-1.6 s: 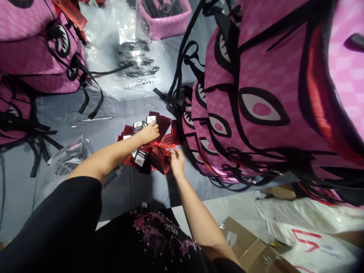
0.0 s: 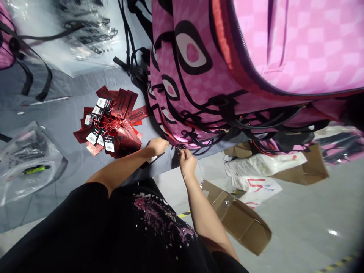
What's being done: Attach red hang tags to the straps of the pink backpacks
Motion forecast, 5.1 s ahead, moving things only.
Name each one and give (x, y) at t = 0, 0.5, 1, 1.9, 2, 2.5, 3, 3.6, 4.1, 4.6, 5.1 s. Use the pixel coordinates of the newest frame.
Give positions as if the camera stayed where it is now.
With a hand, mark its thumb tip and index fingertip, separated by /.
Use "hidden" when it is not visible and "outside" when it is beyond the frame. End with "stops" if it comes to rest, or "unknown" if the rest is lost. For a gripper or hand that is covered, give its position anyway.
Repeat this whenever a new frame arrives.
red hang tag with barcode card: (152, 158) (166, 160) (163, 159) (162, 164) (162, 163) (161, 161) (162, 163) (171, 168) (176, 166) stops
left hand: (169, 147)/(168, 148) (164, 149)/(165, 146) (171, 149)/(174, 150) (174, 153)/(173, 155) (173, 153)/(173, 155) (173, 154)/(171, 153) (170, 156)/(171, 156) (174, 157)/(171, 156) (175, 157)/(172, 154) (173, 156)/(171, 153) (170, 155)/(171, 154)
right hand: (182, 151)/(179, 151) (177, 150)/(176, 151) (178, 149)/(174, 147) (176, 152)/(174, 155) (176, 153)/(174, 156) (174, 153)/(174, 156) (174, 155)/(174, 156) (173, 154)/(176, 153) stops

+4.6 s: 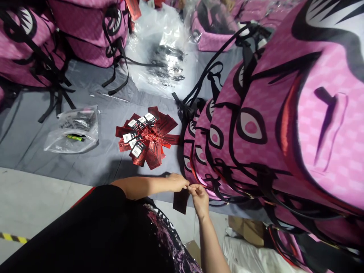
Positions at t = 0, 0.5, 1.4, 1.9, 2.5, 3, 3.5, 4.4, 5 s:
red hang tag with barcode card: (181, 199) (180, 201) (172, 176) (173, 175) (173, 175) (173, 175) (173, 175) (173, 175) hidden
red hang tag with barcode card: hidden hidden hidden hidden hidden (163, 151) (166, 163) (173, 170) (180, 179)
left hand: (187, 190)/(185, 187) (184, 188)/(185, 187) (160, 127)/(160, 130) (158, 127)/(156, 128) (145, 122)/(146, 125) (183, 158)/(186, 160) (191, 165)/(192, 166) (190, 160)/(192, 161) (201, 184)/(202, 181)
right hand: (188, 186)/(191, 189) (188, 186)/(190, 188) (177, 167)/(176, 164) (160, 136)/(159, 135) (158, 140)/(157, 139) (206, 185)/(205, 181) (212, 184)/(214, 176) (209, 185)/(208, 177) (217, 189)/(214, 189)

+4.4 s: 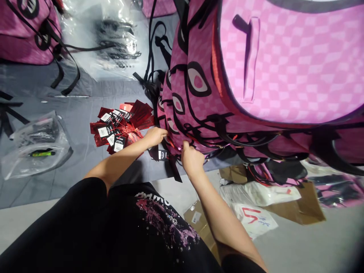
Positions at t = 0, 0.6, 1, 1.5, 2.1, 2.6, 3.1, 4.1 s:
red hang tag with barcode card: (154, 150) (161, 156) (170, 159) (172, 160) (171, 158) (171, 160) stops
left hand: (165, 135)/(169, 135) (179, 153)/(181, 150) (174, 147)/(177, 145) (183, 149)/(185, 151) (180, 152)/(181, 154) (179, 153)/(179, 155) stops
right hand: (186, 150)/(184, 144) (192, 151)/(191, 152) (192, 148)/(189, 149) (191, 148)/(186, 145) (185, 152)/(183, 155) (183, 153)/(183, 157) stops

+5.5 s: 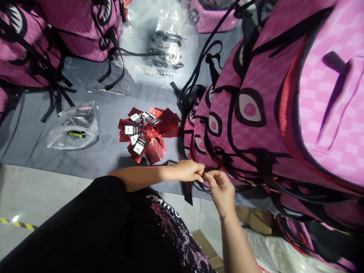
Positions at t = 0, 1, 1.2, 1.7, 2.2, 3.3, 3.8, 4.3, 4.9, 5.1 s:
red hang tag with barcode card: hidden hidden hidden hidden hidden (163, 154) (183, 161) (194, 158) (196, 163) (196, 164)
left hand: (202, 179)/(199, 177) (201, 177)/(199, 176) (201, 176)/(201, 178) (148, 127)/(150, 130) (150, 130)/(149, 132) (198, 141)/(198, 142) (200, 161)/(213, 151) (205, 151)/(206, 153) (213, 155)/(213, 158) (212, 158)/(211, 160)
right hand: (206, 174)/(207, 175) (205, 173)/(207, 175) (206, 172)/(208, 175) (179, 158)/(181, 156) (155, 134)/(156, 133) (223, 162)/(222, 154) (236, 165)/(232, 163) (219, 158)/(211, 153) (222, 158)/(216, 157) (219, 159)/(215, 160)

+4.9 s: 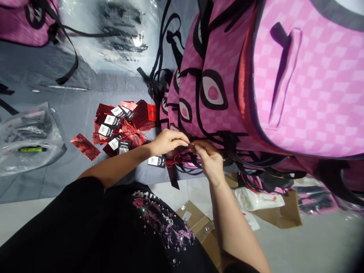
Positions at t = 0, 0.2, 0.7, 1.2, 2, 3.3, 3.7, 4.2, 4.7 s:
red hang tag with barcode card: (173, 154) (174, 155) (175, 154) (173, 159) (173, 162) stops
left hand: (188, 143)/(188, 145) (187, 146)/(187, 148) (185, 145)/(184, 147) stops
right hand: (196, 145)/(191, 144) (193, 146)/(190, 147) (190, 147)/(187, 150) (189, 147)/(187, 150) (187, 149)/(187, 148) (189, 146)/(193, 146) stops

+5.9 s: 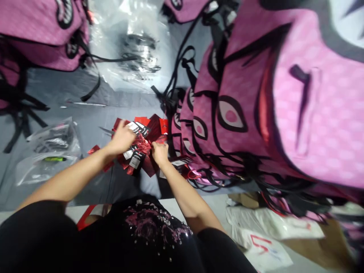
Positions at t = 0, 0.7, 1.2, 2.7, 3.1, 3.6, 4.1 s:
red hang tag with barcode card: hidden (162, 169) (206, 169) (215, 174) (214, 173) (210, 176) (215, 183)
right hand: (152, 147)/(151, 145) (243, 167)/(248, 162) (263, 176)/(260, 171) (247, 170)/(243, 170) (242, 172)/(234, 169) (236, 169)/(229, 171) (238, 170)/(231, 167)

